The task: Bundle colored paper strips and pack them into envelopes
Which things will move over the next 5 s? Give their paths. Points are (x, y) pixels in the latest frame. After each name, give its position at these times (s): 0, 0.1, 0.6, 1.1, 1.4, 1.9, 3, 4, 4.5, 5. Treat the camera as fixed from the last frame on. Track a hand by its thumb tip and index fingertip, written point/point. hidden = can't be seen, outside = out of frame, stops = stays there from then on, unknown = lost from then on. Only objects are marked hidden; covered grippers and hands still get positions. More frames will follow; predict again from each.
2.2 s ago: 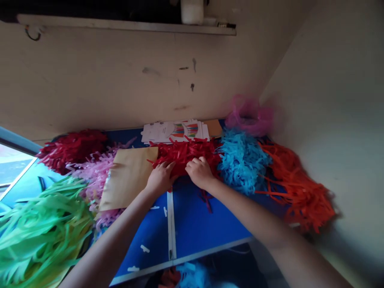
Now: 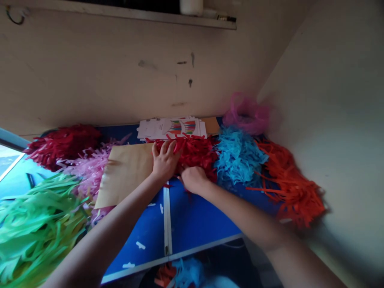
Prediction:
red fringed paper tassel: hidden hidden (122, 111) (142, 215) (149, 216) (123, 249) (114, 195) (199, 212) (198, 212) (181, 230)
left hand: (177, 155)/(183, 150) (170, 150)/(175, 145) (94, 123)/(99, 115) (125, 250)/(129, 222) (122, 245)/(125, 223) outside/(82, 279) (82, 212)/(82, 187) (200, 236)/(209, 231) (195, 216)/(203, 210) (133, 259)/(138, 232)
right hand: (179, 176)/(181, 170) (181, 177)/(183, 171) (179, 183)/(181, 173) outside/(141, 227) outside/(163, 254) outside (194, 211)/(191, 214) (233, 202)/(216, 186) (212, 218)/(205, 217) (196, 245)/(191, 247)

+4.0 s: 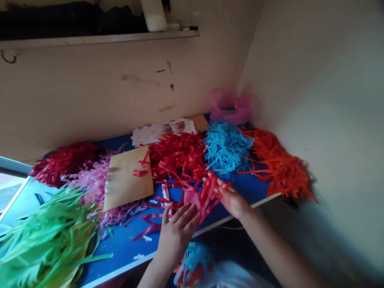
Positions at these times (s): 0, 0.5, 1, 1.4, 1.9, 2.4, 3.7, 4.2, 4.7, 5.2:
red fringed paper tassel: (193, 200) (192, 200) (180, 219) (184, 211) (185, 209) (185, 206) (185, 201) stops
left hand: (196, 221)/(204, 215) (190, 204)/(197, 199) (139, 249)/(140, 224) (178, 222)/(180, 223) (176, 208)/(173, 214) (177, 209)/(182, 208) (177, 200)/(173, 209) (182, 204)/(182, 203) (177, 207)/(176, 210) (176, 204)/(180, 203)
right hand: (219, 185)/(206, 175) (203, 202)/(198, 202) (194, 229)/(190, 231) (196, 209)/(196, 212) (195, 200)/(198, 204) (195, 204)/(191, 203) (193, 193)/(198, 194) (191, 194)/(191, 199) (197, 195)/(201, 196) (195, 192)/(196, 193)

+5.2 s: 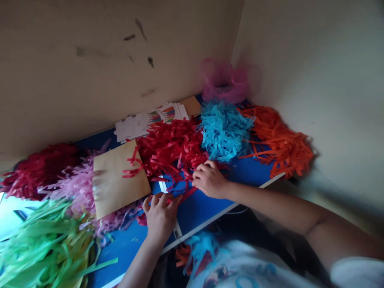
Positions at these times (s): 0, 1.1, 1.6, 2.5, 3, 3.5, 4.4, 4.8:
red fringed paper tassel: (187, 194) (190, 194) (189, 190) (211, 251) (213, 239) (209, 255) (201, 231) (202, 234)
left hand: (176, 199)/(180, 198) (181, 199)/(179, 201) (184, 199)/(191, 195) (190, 245)/(194, 241) (208, 237)/(215, 230) (196, 236)/(198, 235) (202, 232)/(205, 232) (206, 235)/(212, 235)
right hand: (195, 184)/(196, 185) (198, 187)/(201, 188) (195, 189)/(199, 191) (201, 253)/(202, 242) (209, 239)/(210, 238) (236, 165)/(231, 168) (209, 224)/(209, 223) (211, 226)/(209, 227)

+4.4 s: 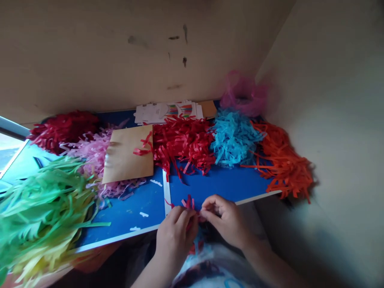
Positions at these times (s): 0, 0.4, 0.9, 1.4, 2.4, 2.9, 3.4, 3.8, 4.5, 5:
left hand: (195, 216)/(197, 217) (198, 218)/(203, 220) (195, 216)/(199, 219) (197, 217)/(201, 221) (199, 222)/(204, 221) (196, 219)/(201, 219) (195, 220)/(197, 219) (200, 225)/(200, 227) (205, 228)/(209, 229) (207, 228)/(212, 230)
right hand: (202, 211)/(202, 210) (204, 213)/(202, 213) (201, 213)/(205, 214) (204, 215)/(205, 216) (206, 216)/(211, 219) (205, 215)/(206, 217) (204, 219)/(205, 218) (206, 220)/(207, 220) (213, 226)/(212, 225) (215, 227)/(213, 226)

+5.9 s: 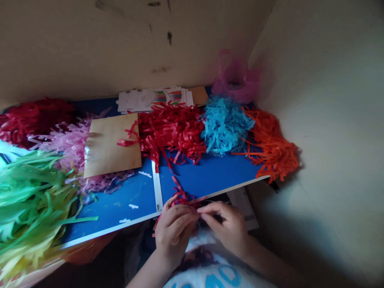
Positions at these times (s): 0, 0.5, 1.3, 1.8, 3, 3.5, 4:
red fringed paper tassel: (188, 204) (192, 217) (192, 229) (198, 247) (147, 246) (137, 246) (110, 272)
thin white ribbon: hidden hidden (216, 201) (221, 215) hidden (169, 210) (179, 198)
left hand: (195, 216)/(200, 218) (198, 215)/(199, 216) (193, 224)/(192, 227) (202, 208)/(201, 218) (173, 213)/(172, 213) (170, 216)/(165, 219) (112, 173)/(108, 159)
right hand: (203, 213)/(199, 212) (206, 209)/(207, 204) (224, 200)/(224, 201) (237, 209)/(235, 213) (180, 208)/(186, 222) (191, 195)/(195, 208) (177, 195)/(187, 203)

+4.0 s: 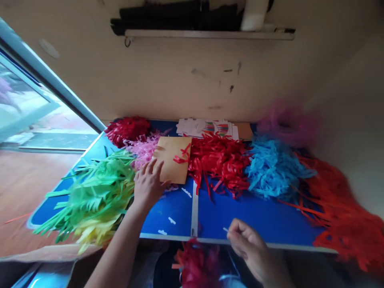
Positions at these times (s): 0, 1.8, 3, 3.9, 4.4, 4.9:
thin white ribbon: (227, 230) (212, 200) (221, 214) (222, 219) (223, 222) (224, 223)
right hand: (229, 228)/(233, 240) (195, 208)/(196, 200) (211, 228)/(211, 232) (209, 235)/(211, 239) (212, 233)/(212, 240) (214, 239)/(216, 241)

